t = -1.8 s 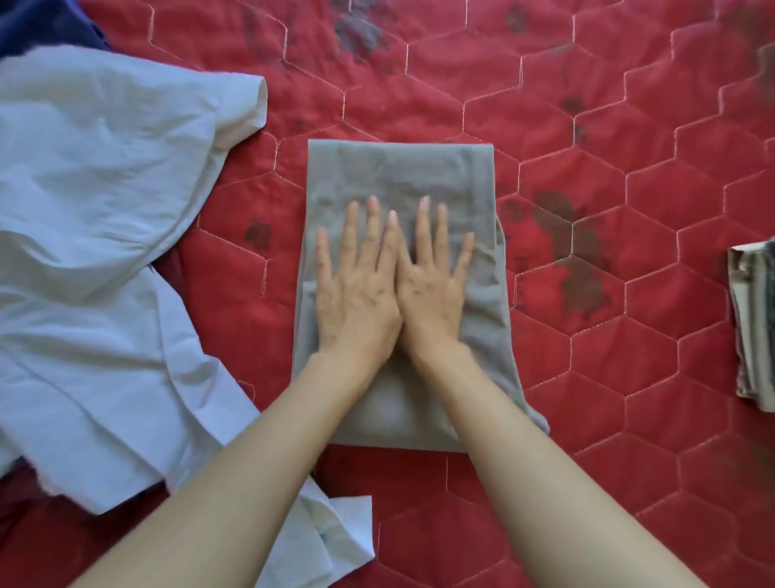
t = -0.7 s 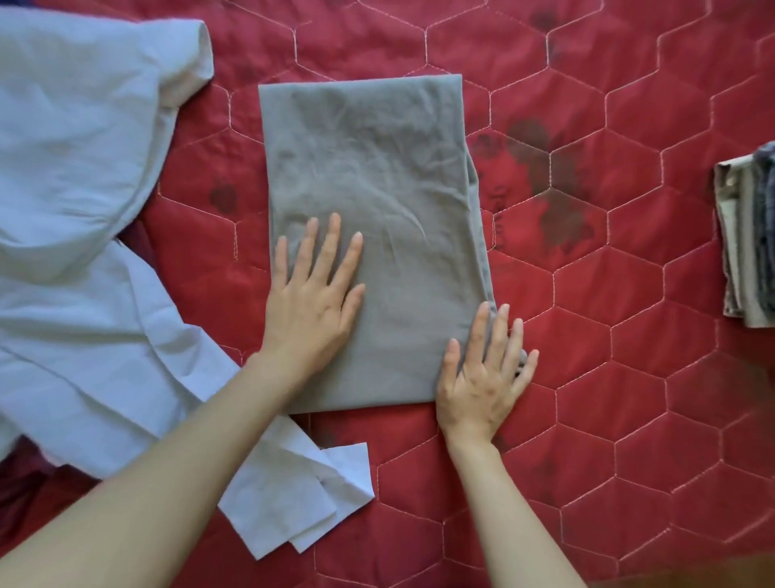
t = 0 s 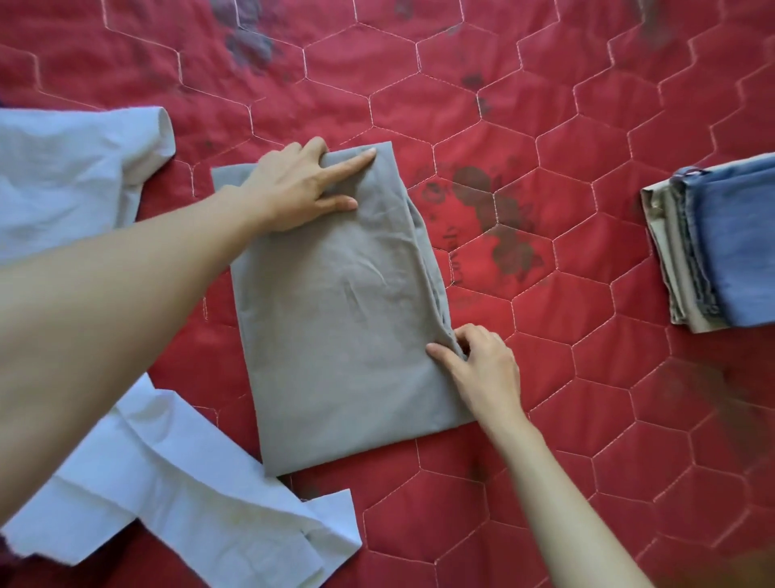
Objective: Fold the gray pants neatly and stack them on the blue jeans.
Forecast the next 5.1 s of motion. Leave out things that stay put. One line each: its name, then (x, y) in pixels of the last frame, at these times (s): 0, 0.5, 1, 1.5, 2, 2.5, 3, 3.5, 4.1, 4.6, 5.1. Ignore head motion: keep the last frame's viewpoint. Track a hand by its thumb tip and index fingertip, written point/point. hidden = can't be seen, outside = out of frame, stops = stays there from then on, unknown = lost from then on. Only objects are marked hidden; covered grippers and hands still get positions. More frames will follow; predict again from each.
gray pants: (343, 308) (395, 315) (388, 309) (388, 309) (388, 309) (388, 309) (388, 309) (388, 312) (401, 386) (564, 507) outside
left hand: (357, 198)/(370, 144) (305, 328)/(254, 286) (354, 343)/(345, 298) (357, 271)/(355, 226) (311, 269)/(302, 222) (311, 269)/(302, 223) (315, 339)/(307, 290) (290, 338)/(255, 291) (287, 390)/(255, 340) (433, 475)/(413, 414) outside
right hand: (430, 343)/(450, 348) (444, 203)/(452, 190) (433, 345)/(450, 303) (439, 287)/(455, 245) (459, 226)/(471, 189) (331, 340)/(334, 297) (475, 320)/(489, 279) (484, 309)/(509, 271) (515, 376)/(540, 334) (695, 500)/(727, 467) outside

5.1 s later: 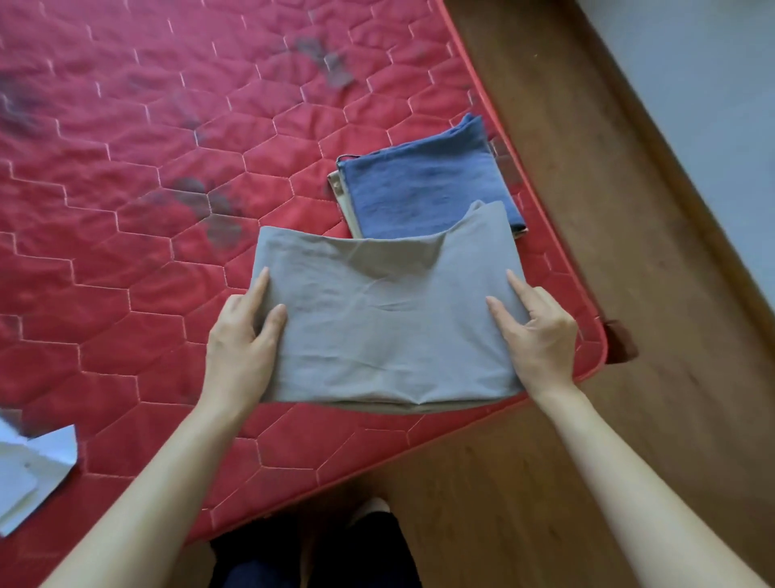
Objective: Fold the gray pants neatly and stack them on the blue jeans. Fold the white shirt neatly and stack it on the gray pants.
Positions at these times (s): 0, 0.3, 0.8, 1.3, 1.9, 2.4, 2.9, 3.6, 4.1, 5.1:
gray pants: (390, 315) (447, 230) (434, 182) (431, 186) (419, 193) stops
left hand: (280, 307)/(264, 263) (341, 229)/(319, 185) (364, 190)/(344, 164) (357, 194)/(344, 163) (431, 205)/(420, 181) (411, 195)/(390, 170) (370, 162)/(350, 143) (397, 202)/(373, 182) (342, 297)/(329, 292) outside
right hand: (491, 299)/(510, 273) (545, 207)/(564, 180) (506, 161)/(516, 144) (501, 174)/(508, 161) (430, 199)/(423, 175) (496, 176)/(499, 156) (461, 156)/(460, 133) (463, 186)/(465, 160) (418, 249)/(406, 235) (34, 438)/(9, 413)

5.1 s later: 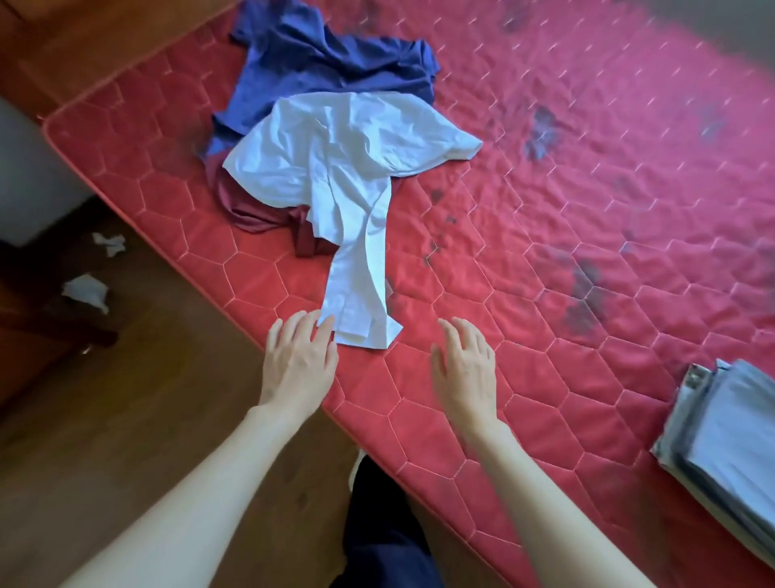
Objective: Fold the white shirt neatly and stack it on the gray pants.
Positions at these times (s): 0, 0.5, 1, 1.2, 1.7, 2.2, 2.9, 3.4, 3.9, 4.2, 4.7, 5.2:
white shirt: (345, 170) (345, 170) (345, 170) (345, 170) (353, 164) (343, 164) (359, 233) (367, 224) outside hidden hidden hidden
left hand: (326, 347)/(325, 321) (358, 215)/(361, 202) (346, 172)/(355, 153) (345, 165)/(359, 138) (368, 108)/(370, 111) (352, 180)/(348, 191) (460, 310)/(469, 285) (468, 241)/(462, 248) outside unknown
right hand: (443, 351)/(444, 325) (432, 233)/(436, 218) (388, 187)/(403, 175) (378, 179)/(396, 160) (410, 146)/(410, 146) (410, 233)/(406, 226) (489, 324)/(506, 319) (458, 277)/(460, 282) outside unknown

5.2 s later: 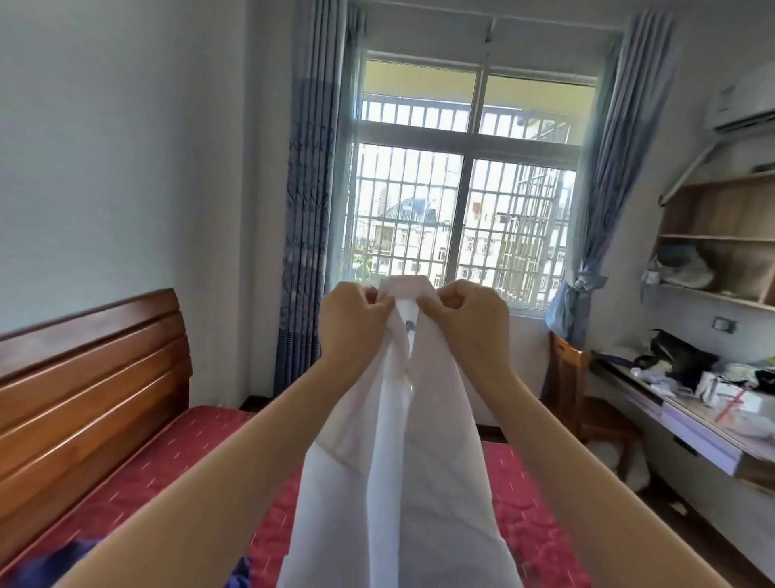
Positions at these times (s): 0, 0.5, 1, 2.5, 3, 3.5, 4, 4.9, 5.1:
white shirt: (400, 473) (362, 458) (311, 452) (382, 429) (383, 509) outside outside outside outside
left hand: (389, 287)/(388, 310) (384, 269)/(384, 281) (340, 288)/(354, 301) (353, 440)/(341, 447) (293, 513)/(267, 536) outside outside outside outside/(291, 582)
right hand: (420, 296)/(429, 304) (391, 302)/(364, 294) (348, 291)/(362, 250) (388, 293)/(399, 285) (422, 343)/(437, 334) (539, 425)/(568, 414) (668, 524)/(685, 511) (395, 503)/(401, 491) (382, 531)/(391, 517)

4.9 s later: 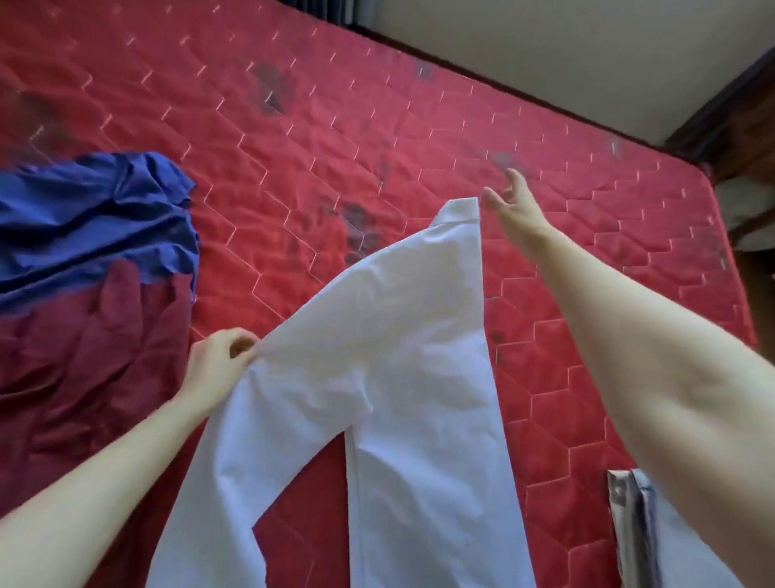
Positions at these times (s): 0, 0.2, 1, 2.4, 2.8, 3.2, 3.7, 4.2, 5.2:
white shirt: (406, 400) (406, 404) (406, 404) (397, 421) stops
left hand: (258, 356)/(261, 346) (275, 306)/(265, 278) outside/(363, 585) outside outside outside (410, 515)/(398, 472) (415, 426)/(406, 391) (374, 354)/(359, 323)
right hand: (480, 199)/(495, 180) (437, 238)/(456, 219) outside outside outside outside (428, 523)/(429, 483) (425, 441)/(425, 406) (414, 331)/(419, 301)

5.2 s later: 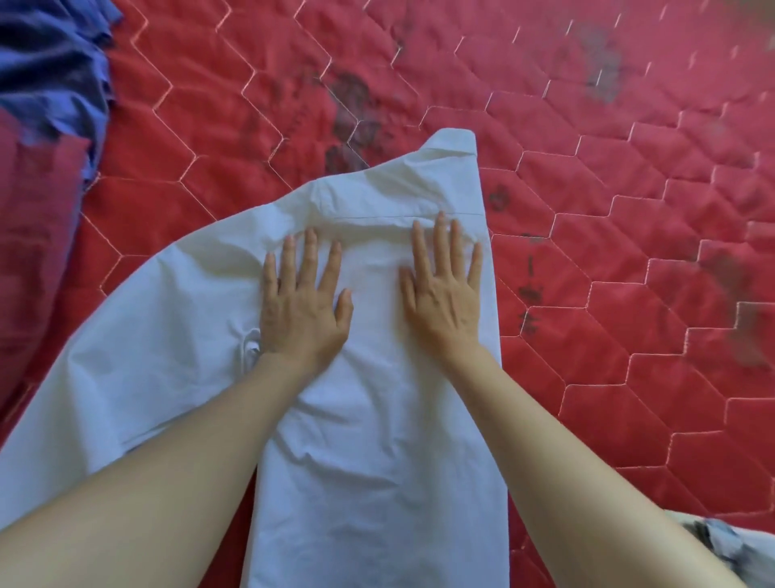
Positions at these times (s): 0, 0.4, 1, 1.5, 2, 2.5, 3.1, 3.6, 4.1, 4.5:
white shirt: (369, 388) (369, 388) (369, 388) (406, 413) (413, 411) (407, 412) (330, 450) (296, 454) (283, 442) (275, 450)
left hand: (344, 291)/(332, 246) (343, 291)/(332, 243) outside/(15, 535) outside outside outside outside outside outside outside
right hand: (407, 268)/(423, 225) (425, 233)/(443, 197) (153, 577)/(197, 503) outside outside outside outside outside outside outside

